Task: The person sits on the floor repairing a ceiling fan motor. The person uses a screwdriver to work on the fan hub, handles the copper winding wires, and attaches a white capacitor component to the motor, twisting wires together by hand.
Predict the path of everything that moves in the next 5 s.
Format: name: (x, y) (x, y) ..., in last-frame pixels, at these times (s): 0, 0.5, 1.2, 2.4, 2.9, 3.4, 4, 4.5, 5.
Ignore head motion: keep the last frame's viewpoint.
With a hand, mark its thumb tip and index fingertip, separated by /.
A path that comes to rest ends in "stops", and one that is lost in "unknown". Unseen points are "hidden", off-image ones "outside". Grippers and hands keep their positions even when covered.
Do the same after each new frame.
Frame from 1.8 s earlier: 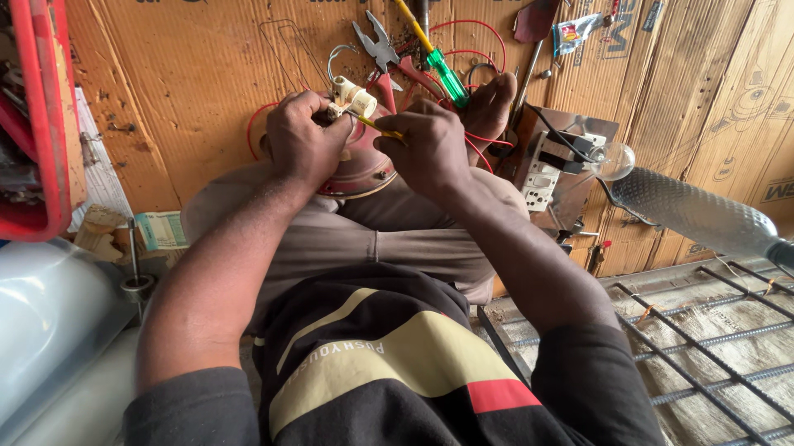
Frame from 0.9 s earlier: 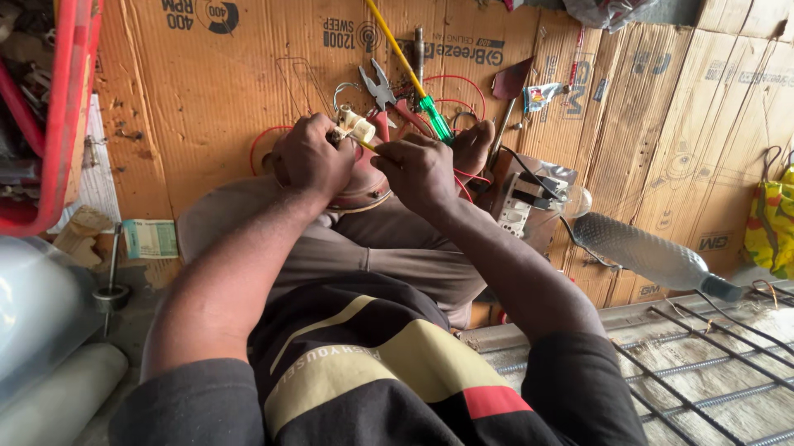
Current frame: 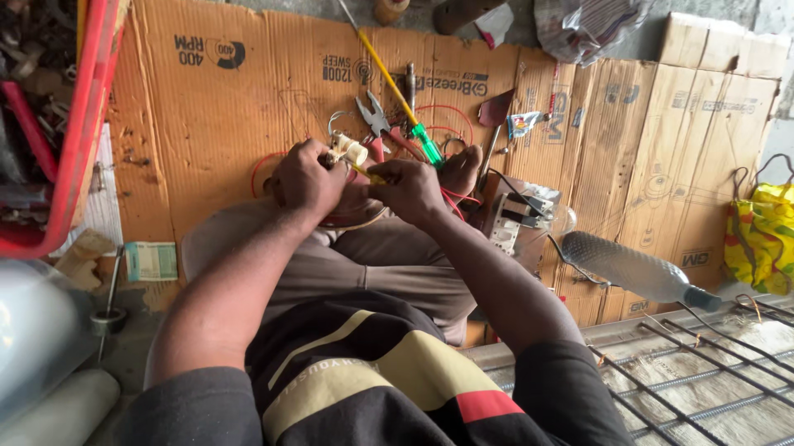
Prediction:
red ceiling fan motor: (351, 198) (355, 206) (330, 202) (334, 193) (334, 196) (336, 203) (335, 194) stops
small yellow screwdriver: (370, 176) (362, 175) (352, 137) (416, 180) (381, 156) (365, 166) (391, 161) (392, 159) (384, 167)
left hand: (347, 151)/(333, 144) (345, 159)/(332, 154) (331, 162)/(319, 154) (304, 106)/(316, 123) (327, 158)/(324, 145) (341, 188)/(336, 178) (314, 112)/(308, 109) (290, 130)/(287, 125) (309, 108)/(310, 108)
right hand: (354, 176)/(363, 163) (363, 174)/(367, 169) (330, 134)/(331, 141) (385, 176)/(384, 175) (351, 154)/(356, 148) (338, 177)/(336, 164) (353, 154)/(353, 150) (353, 159)/(354, 156) (347, 174)/(349, 171)

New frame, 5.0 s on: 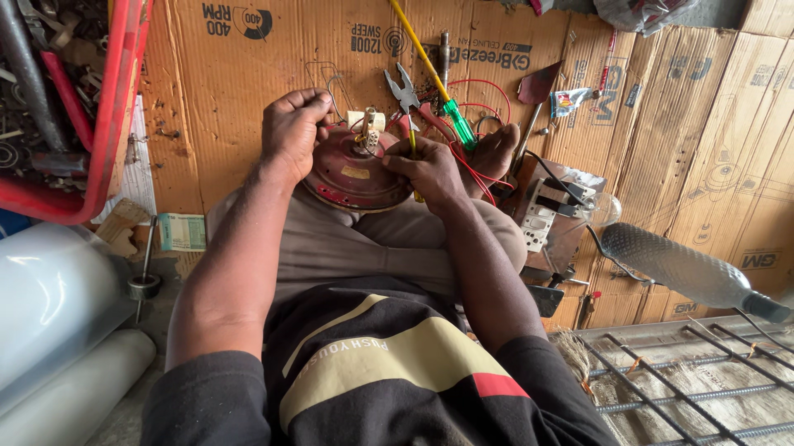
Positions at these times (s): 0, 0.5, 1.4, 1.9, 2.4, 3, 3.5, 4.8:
red ceiling fan motor: (359, 171) (360, 170) (373, 176) (376, 179) (371, 175) (382, 173) stops
small yellow screwdriver: (413, 144) (415, 144) (413, 166) (416, 166) (408, 160) (425, 157) (397, 188) (410, 181)
left hand: (336, 78)/(338, 79) (339, 116)/(347, 111) (375, 157)/(375, 153) (378, 159)/(378, 155) (376, 168)/(378, 159) (374, 175)/(377, 167) (375, 172)/(379, 165) (375, 179)/(381, 171)
right hand: (374, 150)/(376, 148) (381, 159)/(384, 155) (379, 171)/(386, 168) (382, 171)/(390, 166) (378, 164)/(395, 150) (402, 164)/(404, 152) (385, 176)/(381, 163) (381, 168)/(388, 166)

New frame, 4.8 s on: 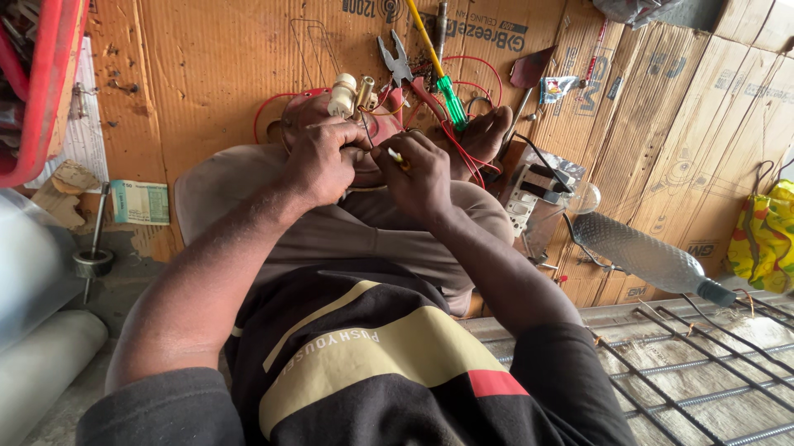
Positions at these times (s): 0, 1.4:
small yellow screwdriver: (399, 160) (421, 141)
right hand: (370, 145)/(377, 143) (386, 139)/(382, 132)

